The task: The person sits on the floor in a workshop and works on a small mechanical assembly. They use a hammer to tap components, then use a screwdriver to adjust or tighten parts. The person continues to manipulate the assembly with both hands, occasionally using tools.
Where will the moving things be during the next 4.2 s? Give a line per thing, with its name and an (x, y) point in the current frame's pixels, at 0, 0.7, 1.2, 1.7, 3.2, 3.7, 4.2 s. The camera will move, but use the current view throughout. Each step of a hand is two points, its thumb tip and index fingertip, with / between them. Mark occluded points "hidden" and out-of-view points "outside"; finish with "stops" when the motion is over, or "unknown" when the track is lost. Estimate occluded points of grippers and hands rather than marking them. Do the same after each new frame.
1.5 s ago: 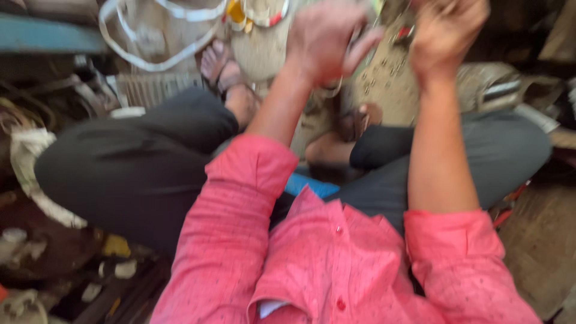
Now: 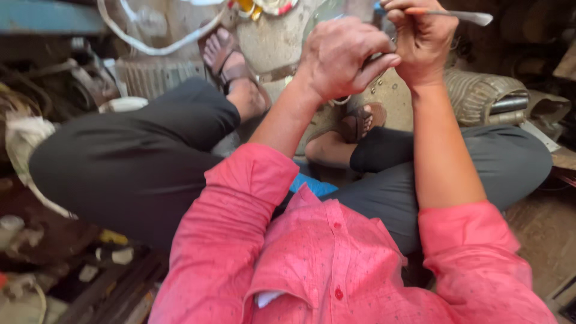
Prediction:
round metal motor assembly: (344, 31) (347, 32) (348, 30) (353, 43) hidden hidden (336, 49)
orange-handled screwdriver: (441, 14) outside (482, 37) (498, 72) hidden hidden hidden
blue-handled tool: (380, 8) outside (408, 40) (445, 91) (392, 84) (391, 77) (388, 69)
left hand: (397, 64)/(379, 58) (400, 68)/(384, 60) (404, 62)/(387, 54) (360, 16)/(357, 16) unknown
right hand: (408, 1)/(405, 3) outside unknown

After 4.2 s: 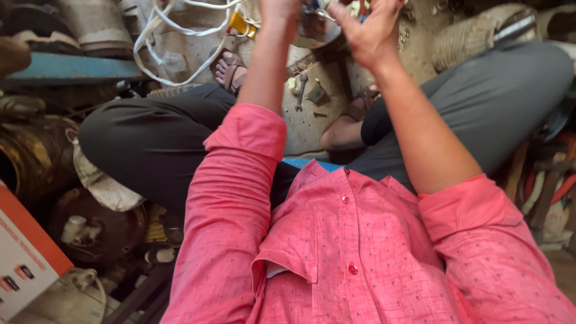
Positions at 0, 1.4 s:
round metal motor assembly: (317, 22) outside
left hand: outside outside/(321, 1)
right hand: (333, 8)/(342, 4) outside

